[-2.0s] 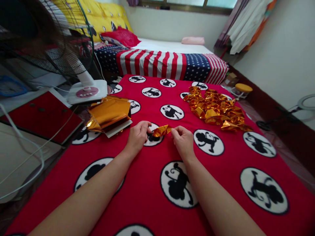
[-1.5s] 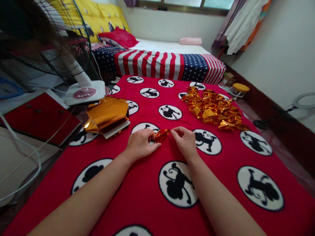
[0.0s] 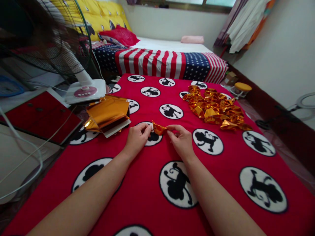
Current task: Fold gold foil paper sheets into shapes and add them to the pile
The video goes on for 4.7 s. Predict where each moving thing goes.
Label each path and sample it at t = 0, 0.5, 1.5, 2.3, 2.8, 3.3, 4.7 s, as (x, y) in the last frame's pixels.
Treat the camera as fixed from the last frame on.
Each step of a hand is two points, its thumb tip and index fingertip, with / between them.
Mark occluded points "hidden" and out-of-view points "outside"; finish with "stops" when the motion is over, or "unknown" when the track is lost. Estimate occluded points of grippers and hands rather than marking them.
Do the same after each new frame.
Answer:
folded gold foil ingot: (158, 128) (158, 130) (160, 133) (159, 135) (159, 136) (158, 136) (161, 136)
left hand: (152, 126)/(151, 131) (157, 132)/(155, 129) (155, 129)/(156, 129) (154, 129)/(155, 131) (153, 129)/(154, 133) (153, 129)/(154, 133) (154, 131)/(154, 139)
right hand: (169, 131)/(167, 128) (168, 133)/(166, 132) (167, 132)/(166, 135) (169, 135)/(167, 138) (168, 137)/(166, 140) (167, 137)/(166, 141) (170, 136)/(169, 141)

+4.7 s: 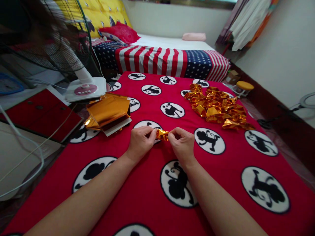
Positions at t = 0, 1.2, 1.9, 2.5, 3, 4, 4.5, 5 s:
folded gold foil ingot: (162, 135) (164, 130) (162, 128) (162, 128) (163, 128) (162, 131) (161, 129) (160, 126)
left hand: (155, 130)/(155, 138) (157, 128)/(153, 136) (154, 127)/(152, 138) (154, 127)/(154, 138) (156, 129)/(155, 139) (154, 128)/(153, 137) (152, 125)/(152, 136) (146, 121)/(148, 123)
right hand: (171, 135)/(170, 140) (172, 131)/(170, 135) (166, 131)/(166, 139) (167, 131)/(166, 138) (168, 131)/(167, 138) (170, 130)/(169, 139) (171, 127)/(171, 137) (172, 128)/(174, 119)

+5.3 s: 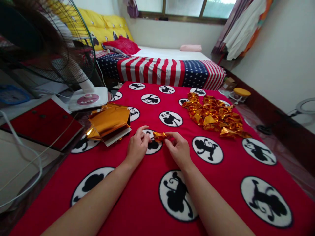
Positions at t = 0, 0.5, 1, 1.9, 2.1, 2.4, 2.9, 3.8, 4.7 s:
folded gold foil ingot: (159, 136) (181, 131) (194, 127) (196, 122) (196, 122) (196, 122) (196, 122) hidden hidden
folded gold foil ingot: (227, 132) (227, 132) (227, 132) (227, 132) (227, 132) (227, 132) (227, 132) (227, 132) (236, 143)
left hand: (149, 134)/(149, 128) (156, 129)/(156, 126) (165, 127)/(166, 126) stops
right hand: (167, 140)/(165, 135) (179, 136)/(178, 132) (188, 133)/(187, 132) (191, 132)/(198, 124) (196, 132)/(197, 127) (197, 132)/(199, 126) (201, 131)/(203, 123) (223, 144)/(222, 139) (239, 146)/(239, 140)

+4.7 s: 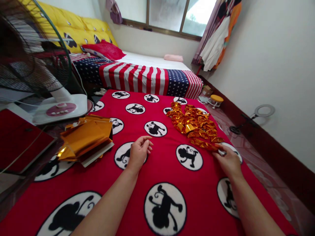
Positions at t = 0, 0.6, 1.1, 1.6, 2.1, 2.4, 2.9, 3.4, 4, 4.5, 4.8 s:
folded gold foil ingot: (213, 147) (213, 150) (210, 150) (213, 151) (167, 150) (164, 151) (165, 151) (167, 153) (167, 156) stops
left hand: (150, 141)/(151, 139) (150, 141)/(152, 140) (150, 140)/(152, 140) (154, 142)/(155, 141) (166, 153)/(164, 154) (165, 152)/(164, 152) (164, 152)/(165, 147) (166, 155)/(166, 147) (166, 154)/(166, 153) stops
right hand: (214, 151)/(214, 145) (216, 156)/(217, 152) (212, 153)/(215, 151) (213, 155)/(215, 154) (172, 154)/(174, 153) (169, 155)/(170, 154) (168, 158)/(166, 158) (177, 157)/(174, 153) (177, 158)/(174, 156) stops

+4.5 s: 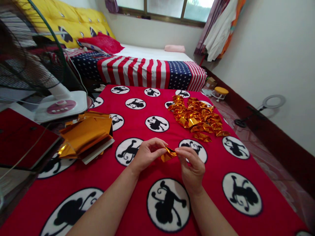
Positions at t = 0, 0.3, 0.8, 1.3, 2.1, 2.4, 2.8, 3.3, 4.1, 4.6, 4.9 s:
folded gold foil ingot: (168, 153) (168, 154) (168, 155) (166, 155) (165, 155) (165, 154) (167, 153) (175, 147) (175, 148) (192, 152) (189, 153)
left hand: (167, 150)/(166, 150) (168, 150)/(167, 149) (167, 152)/(165, 152) (166, 150)/(163, 151) (165, 148)/(163, 150) (164, 147)/(162, 150) (163, 145)/(163, 146) (163, 147)/(162, 140) (162, 145)/(161, 153) stops
right hand: (179, 154)/(175, 152) (179, 154)/(175, 152) (178, 155)/(174, 153) (178, 155)/(174, 153) (176, 155)/(173, 153) (178, 157)/(172, 154) (181, 158)/(175, 155) (186, 151)/(185, 147) (184, 148)/(182, 149) (183, 152)/(184, 151) (184, 150)/(185, 148)

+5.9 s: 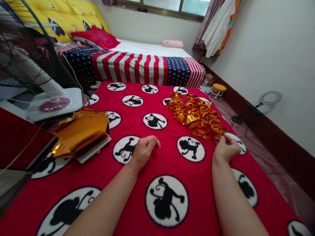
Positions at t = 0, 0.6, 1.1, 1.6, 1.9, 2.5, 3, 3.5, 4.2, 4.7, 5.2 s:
gold foil sheet with white back: (82, 128) (82, 128) (82, 128) (82, 128) (82, 128) (88, 130) (92, 137) (133, 150) (154, 151) (149, 151) (150, 153)
left hand: (157, 138)/(159, 149) (155, 137)/(159, 148) (149, 132)/(156, 143) (146, 130)/(152, 140) (142, 137)/(144, 147) (96, 143)/(91, 136) (84, 137)/(87, 137) (130, 144)/(133, 147) (146, 151)/(140, 134) (138, 148)/(136, 137) (145, 164)/(152, 155)
right hand: (222, 134)/(224, 135) (221, 134)/(225, 132) (203, 133)/(197, 139) (176, 139)/(171, 148) (157, 147)/(155, 155) (155, 147)/(156, 157) (155, 148)/(155, 158) (153, 154)/(155, 141) (165, 144)/(167, 136) (160, 154)/(153, 150) (161, 160)/(153, 155)

